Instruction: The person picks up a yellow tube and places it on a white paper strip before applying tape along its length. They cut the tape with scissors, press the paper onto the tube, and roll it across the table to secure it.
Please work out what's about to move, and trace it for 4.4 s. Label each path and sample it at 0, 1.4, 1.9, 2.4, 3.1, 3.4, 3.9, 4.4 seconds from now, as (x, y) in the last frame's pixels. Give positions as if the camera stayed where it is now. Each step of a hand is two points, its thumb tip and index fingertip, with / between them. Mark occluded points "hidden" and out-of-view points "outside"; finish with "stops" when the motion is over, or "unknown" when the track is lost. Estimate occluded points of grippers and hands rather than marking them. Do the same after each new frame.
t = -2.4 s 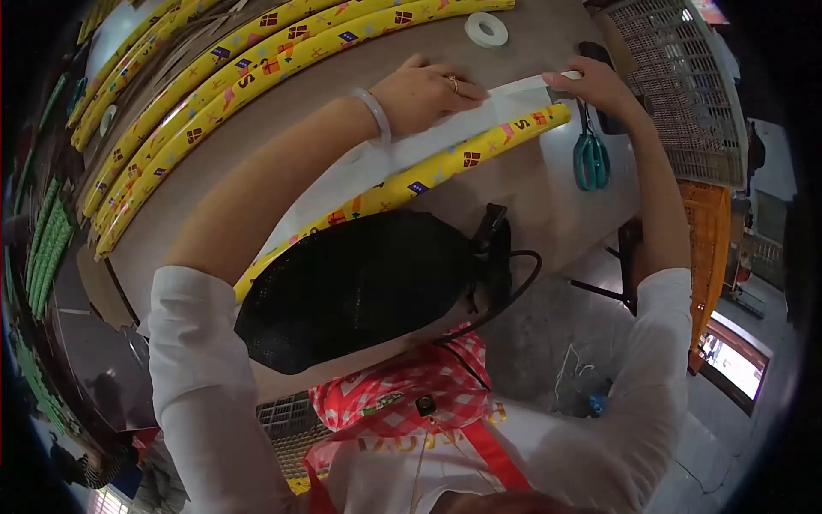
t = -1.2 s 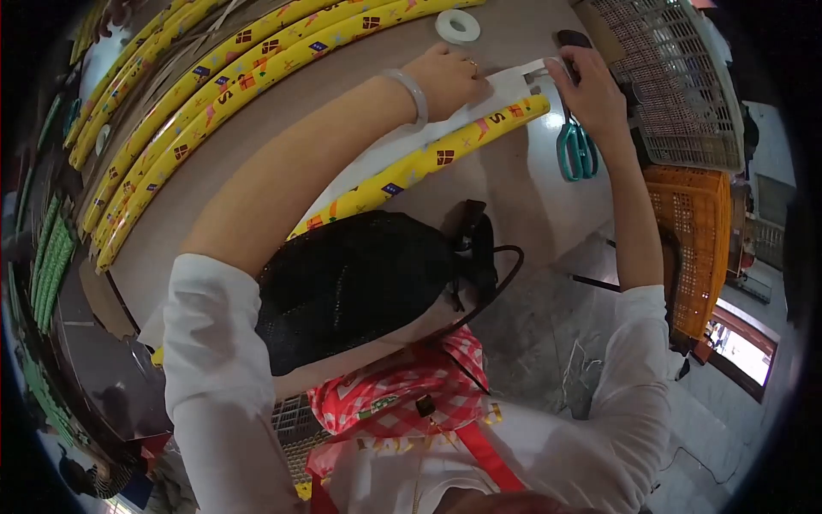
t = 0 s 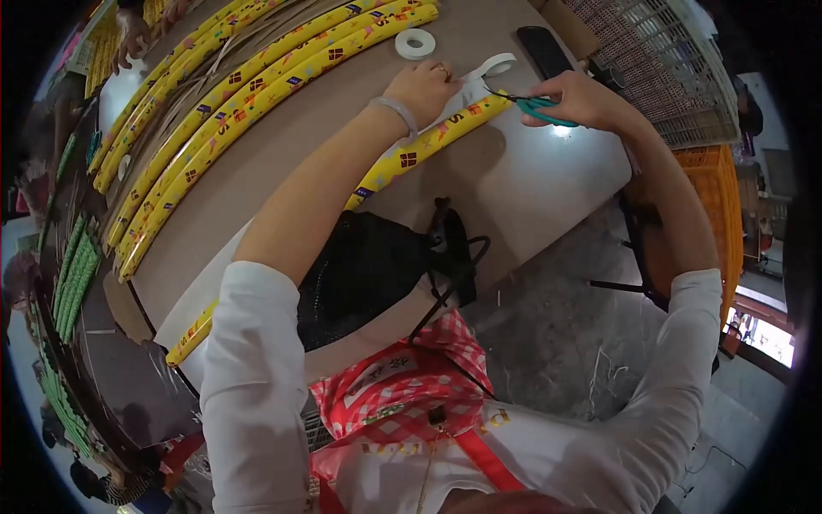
teal-handled scissors: (530, 105) (515, 99) (515, 98) (543, 137) hidden hidden hidden hidden
wide white paper strip: (225, 263) (225, 263) (225, 263) (225, 263) (225, 263) (225, 263) (179, 330) (183, 324)
left hand: (441, 96)/(457, 84) (433, 94)/(459, 82) (442, 90)/(452, 82) (455, 89)/(474, 76) (140, 339)/(136, 327) (150, 361)/(147, 354) (157, 343)/(161, 335) (161, 343)/(165, 336)
right hand: (528, 124)/(536, 105) (509, 105)/(518, 97) (512, 109)/(518, 100) (550, 154)/(552, 120) (489, 165)/(492, 155) (246, 238)/(252, 219) (158, 337)/(161, 323) (156, 337)/(159, 325)

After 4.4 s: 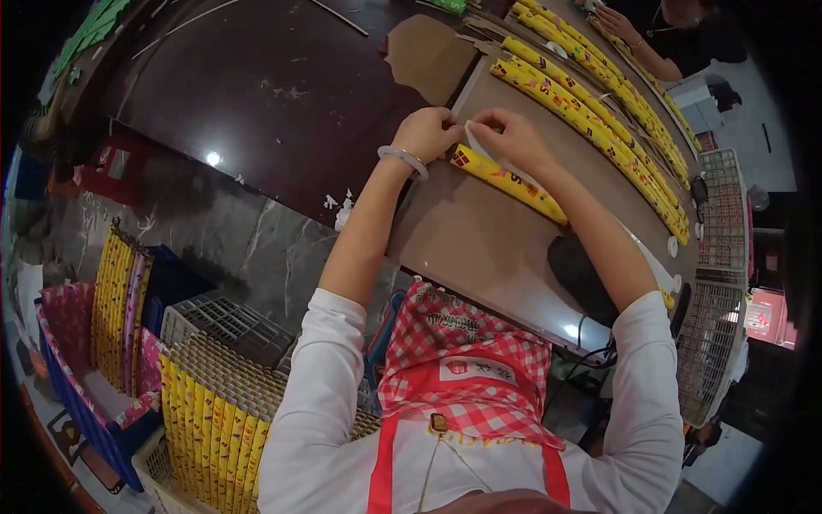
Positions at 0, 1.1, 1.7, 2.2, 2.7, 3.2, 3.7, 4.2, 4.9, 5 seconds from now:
wide white paper strip: (514, 168) (600, 218) (607, 222) (613, 224) (613, 225) (610, 222) (610, 221) (607, 220) (557, 189) (586, 207)
thin white tape backing: hidden hidden hidden hidden hidden hidden hidden hidden (514, 148) (562, 173)
right hand: (476, 126)/(479, 125) (470, 130)/(480, 126) (469, 126)/(477, 121) (473, 130)/(479, 127) (473, 128)/(481, 125) (474, 130)/(479, 127) (472, 129)/(480, 126) (482, 133)/(491, 135) (548, 157)/(554, 158) (607, 191)/(611, 191)

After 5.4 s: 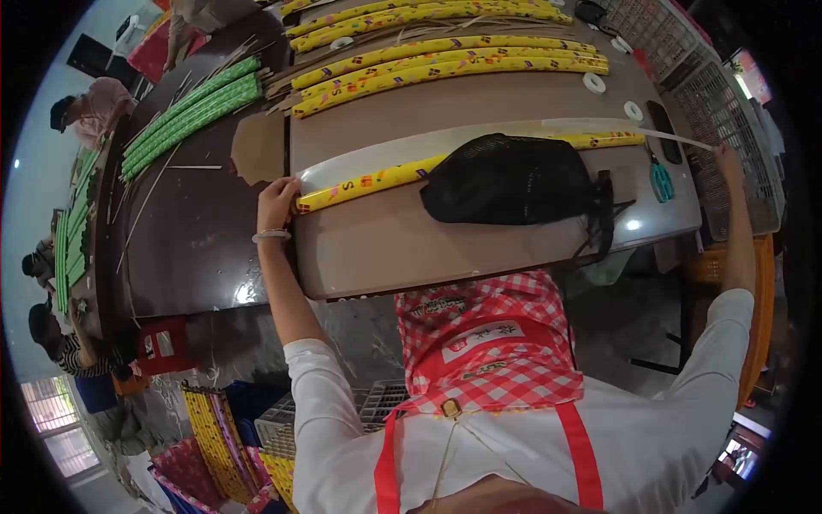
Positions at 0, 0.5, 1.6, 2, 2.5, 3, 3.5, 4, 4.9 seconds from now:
teal-handled scissors: (659, 176) (659, 176) (654, 168) (657, 176) (636, 158) (558, 138) (538, 147) (531, 149) (524, 145)
wide white paper strip: (443, 140) (507, 122) (507, 122) (519, 122) (512, 124) (508, 125) (492, 128) (486, 129) (479, 128)
thin white tape backing: (636, 128) (608, 120) stops
left hand: (295, 179)/(298, 180) (290, 181)/(285, 166) (425, 135)/(427, 116) (487, 125)/(489, 113) (487, 130)/(489, 117) (487, 129)/(488, 116) stops
right hand: (716, 145)/(720, 147) (684, 159)/(684, 144) (650, 180)/(657, 169) (655, 190)/(664, 183) (648, 163)/(629, 146) (554, 151)/(559, 123) (547, 158)/(543, 136) (538, 158)/(539, 138) (534, 154)/(538, 139)

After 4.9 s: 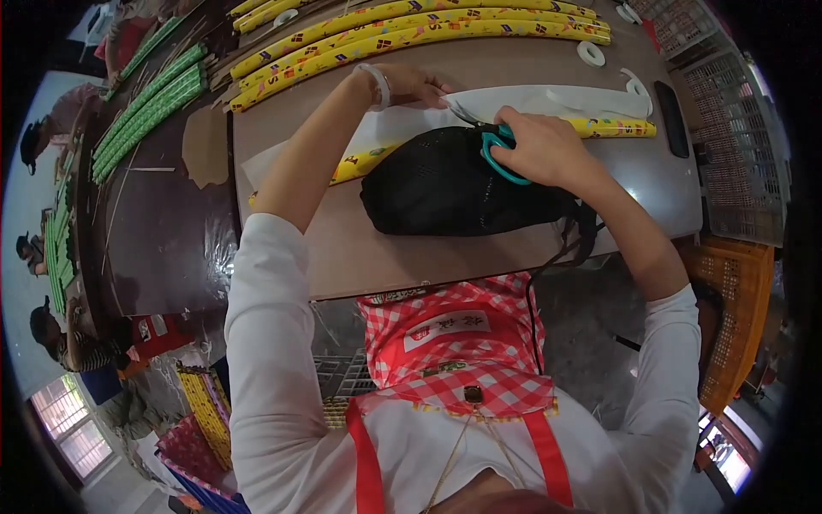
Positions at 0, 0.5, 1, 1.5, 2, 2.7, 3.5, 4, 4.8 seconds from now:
teal-handled scissors: (489, 135) (489, 134) (491, 137) (489, 136) (493, 130) (503, 129) (502, 126) (528, 118) (671, 190)
wide white paper strip: (430, 116) (431, 115) (434, 116) (433, 115) (429, 115) (430, 116) (429, 117) (447, 109) (448, 117)
left hand: (451, 108)/(450, 96) (447, 107)/(452, 98) (449, 105)/(452, 96) (449, 104)/(450, 96) (448, 105)/(449, 99) (448, 107)/(452, 96) (448, 108)/(449, 98) (450, 103)/(454, 98) (432, 108)/(408, 70)
right hand: (500, 148)/(509, 126) (497, 147)/(512, 129) (500, 147)/(512, 127) (498, 146)/(511, 127) (500, 142)/(514, 129) (492, 140)/(507, 130) (490, 138)/(507, 132) (521, 135)/(527, 112) (670, 195)/(678, 190)

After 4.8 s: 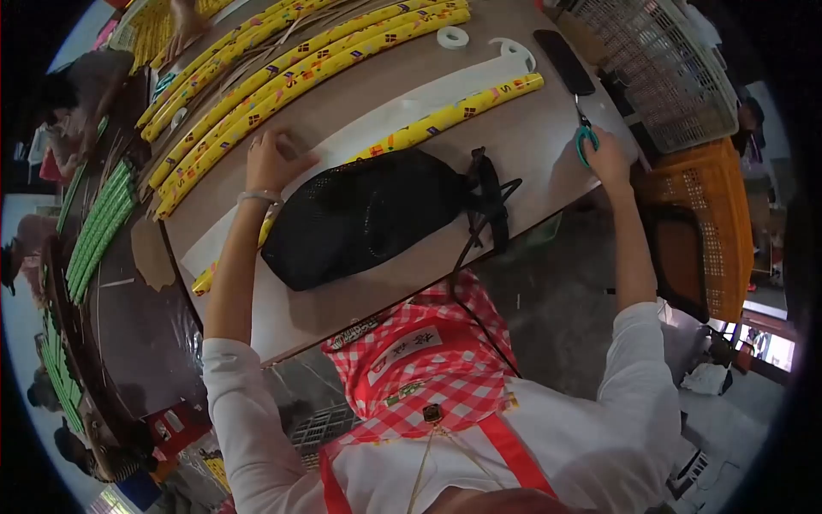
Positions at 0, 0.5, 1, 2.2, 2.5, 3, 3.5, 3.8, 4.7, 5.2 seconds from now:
wide white paper strip: (353, 136) (353, 136) (353, 136) (353, 136) (353, 136) (353, 136) (353, 136) (353, 136) (353, 136) (347, 159)
right hand: (586, 139)/(594, 130) (387, 131)/(381, 125) (339, 142)/(335, 143) (322, 137)/(322, 128) (331, 140)/(333, 131) (310, 125)/(314, 121) (323, 143)/(324, 131) (319, 139)/(319, 131) (327, 143)/(324, 140) (335, 157)/(333, 155)

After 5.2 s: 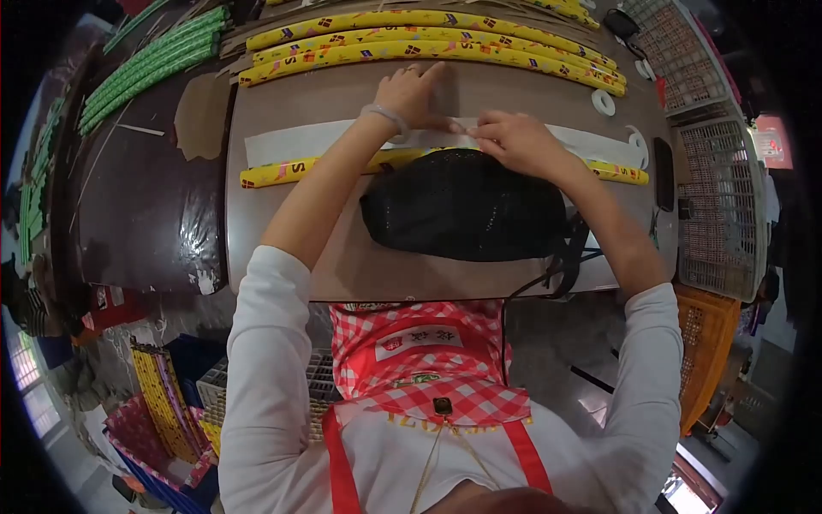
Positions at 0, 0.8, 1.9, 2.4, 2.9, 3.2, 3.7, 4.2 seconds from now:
wide white paper strip: (443, 137) (433, 127) (447, 112) stops
long thin brown strip: hidden hidden hidden hidden (588, 474) (482, 357) (442, 258) (433, 244)
left hand: (453, 133)/(442, 63) (405, 148)/(411, 126) (274, 250)/(269, 243) (288, 258)/(277, 247) (520, 494)/(528, 483) (336, 379)/(328, 371) (265, 277)/(267, 261) (268, 269)/(272, 248)
right hand: (483, 140)/(476, 136) (485, 139)/(486, 143) outside (727, 55)/(722, 56) (649, 456)/(659, 455) (622, 324)/(624, 328) (618, 251)/(618, 256) (609, 237)/(609, 242)

